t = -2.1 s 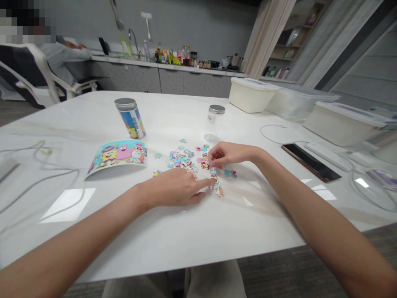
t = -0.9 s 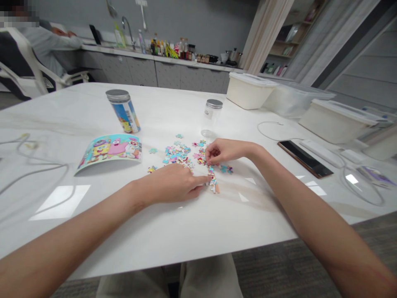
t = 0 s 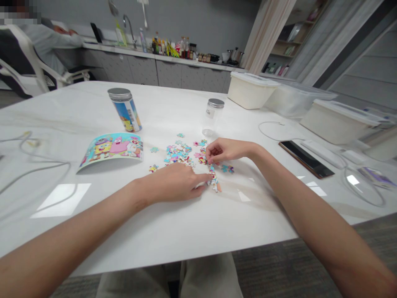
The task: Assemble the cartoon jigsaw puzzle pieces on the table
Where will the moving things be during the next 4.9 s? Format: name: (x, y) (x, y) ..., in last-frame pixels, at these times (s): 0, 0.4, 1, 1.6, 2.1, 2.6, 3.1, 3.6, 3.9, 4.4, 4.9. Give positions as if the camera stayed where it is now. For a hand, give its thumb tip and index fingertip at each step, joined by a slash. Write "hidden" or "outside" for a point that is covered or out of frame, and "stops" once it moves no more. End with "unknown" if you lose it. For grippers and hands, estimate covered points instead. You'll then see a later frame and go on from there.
cartoon reference picture sheet: (114, 148) (114, 148) (114, 148) (114, 148) (114, 148) (114, 148) (106, 160) (123, 181) (125, 184) stops
turquoise and red puzzle piece: (211, 167) (210, 166) (210, 166) (204, 162) (202, 159) (200, 155) (190, 153) (186, 156) (185, 154) (183, 151) (185, 149)
left hand: (200, 187)/(210, 179) (200, 186)/(210, 180) (199, 185)/(208, 181) (202, 164)/(201, 172) (199, 161)/(199, 166) (190, 150)/(185, 149) (124, 151)/(120, 147) (142, 165)/(139, 162) (144, 169)/(142, 164) stops
right hand: (208, 165)/(212, 164) (208, 163)/(213, 163) (207, 164)/(213, 164) (200, 147)/(205, 159) (200, 155)/(204, 158) (196, 150)/(201, 156) (184, 153)/(193, 158) (178, 157)/(187, 162) (180, 156)/(188, 160) (182, 154)/(180, 150) (185, 152)/(186, 148)

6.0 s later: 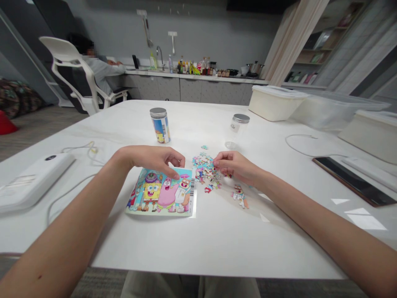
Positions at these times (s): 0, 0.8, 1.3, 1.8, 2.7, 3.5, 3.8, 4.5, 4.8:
cartoon reference picture sheet: (162, 192) (154, 181) (154, 181) (154, 181) (154, 181) (154, 181) (153, 189) (146, 174) (154, 171)
turquoise and red puzzle piece: (215, 166) (233, 183) (233, 185) (233, 187) (234, 185) (235, 188) stops
left hand: (178, 180)/(175, 176) (176, 162)/(179, 157) (220, 199)/(217, 203) (214, 204)/(225, 201) (215, 203)/(225, 202) (189, 185)/(171, 178) (184, 171)/(175, 170) (165, 158)/(166, 156) (169, 151)/(168, 150)
right hand: (211, 165)/(216, 166) (233, 181)/(230, 182) (233, 183)/(232, 184) (234, 185)/(231, 187) (232, 179)/(232, 183) (232, 167)/(227, 168) (232, 167)/(226, 168) (233, 167)/(226, 168) (234, 165)/(228, 166)

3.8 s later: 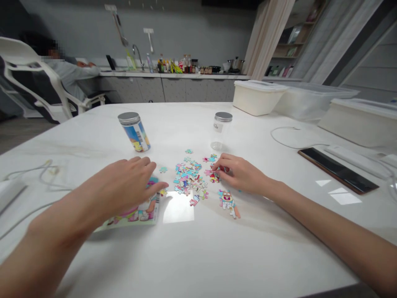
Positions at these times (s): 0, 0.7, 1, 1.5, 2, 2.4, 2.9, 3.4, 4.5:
cartoon reference picture sheet: (127, 214) (121, 193) (131, 188) (118, 180) stops
pile of loose puzzle pieces: (190, 179) (190, 179) (190, 179) (190, 179) (190, 179) (190, 179) (194, 177) (192, 176) (203, 172)
left hand: (165, 185)/(155, 184) (144, 171)/(146, 167) (148, 162)/(148, 161) (220, 222)/(229, 208) (218, 232)/(230, 221) (212, 216)/(213, 208) (206, 196)/(192, 170) (193, 185)/(182, 170) (202, 164)/(197, 156)
right hand: (220, 172)/(214, 174) (221, 171)/(214, 173) (222, 168)/(216, 171) (221, 167)/(216, 169) (228, 159)/(222, 161) (233, 150)/(227, 156) (234, 149)/(228, 156) (240, 145)/(232, 153) (217, 163)/(210, 159)

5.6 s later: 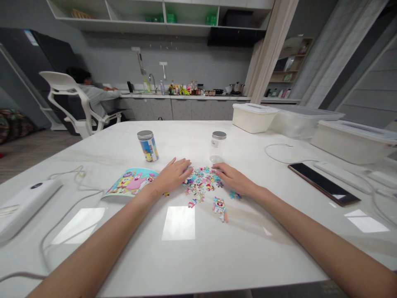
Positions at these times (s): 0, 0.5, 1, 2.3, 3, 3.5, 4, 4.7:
white and turquoise puzzle piece: hidden (189, 171) (191, 168) (205, 179) (215, 197) (216, 207) (217, 210) (218, 216)
left hand: (190, 170)/(192, 167) (191, 170)/(191, 172) (189, 171)/(193, 169) (206, 182)/(202, 173) (213, 213)/(211, 208) (213, 211)/(205, 199) (208, 220)/(208, 219) (206, 233)/(217, 233)
right hand: (215, 171)/(210, 169) (215, 172)/(210, 170) (215, 173)/(210, 170) (208, 183)/(209, 184) (213, 192)/(222, 198) (220, 206)/(219, 208) (220, 207)/(217, 208) (222, 211)/(217, 215)

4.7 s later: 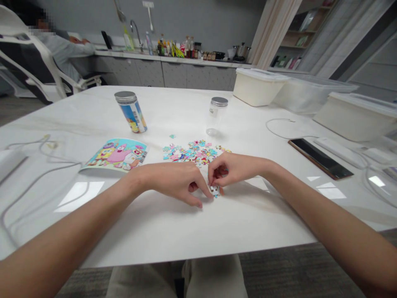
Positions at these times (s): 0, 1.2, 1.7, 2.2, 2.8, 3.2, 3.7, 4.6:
pile of loose puzzle pieces: (194, 152) (194, 152) (194, 152) (194, 152) (194, 152) (194, 152) (197, 155) (187, 158)
left hand: (199, 206)/(211, 206) (199, 203)/(217, 199) (205, 179)/(205, 179) (207, 192)/(206, 178) (212, 197)/(214, 185) (209, 195)/(213, 183) (189, 153)/(185, 155) (162, 173)/(174, 146)
right hand: (217, 185)/(212, 189) (215, 185)/(213, 185) (211, 151)/(216, 167) (216, 143)/(221, 161) (227, 133)/(226, 151) (229, 133)/(227, 151) (223, 138)/(219, 147) (207, 150)/(202, 153)

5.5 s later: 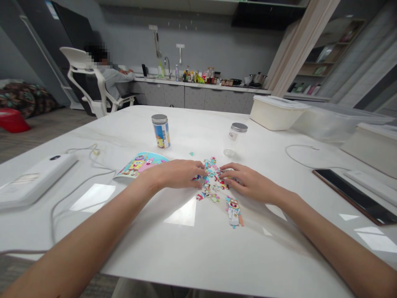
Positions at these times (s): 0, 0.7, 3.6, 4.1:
left hand: (202, 185)/(208, 180) (199, 181)/(203, 174) (205, 176)/(205, 168) (206, 175)/(205, 169)
right hand: (227, 180)/(218, 182) (230, 175)/(221, 174) (228, 182)/(218, 180) (224, 184)/(212, 175)

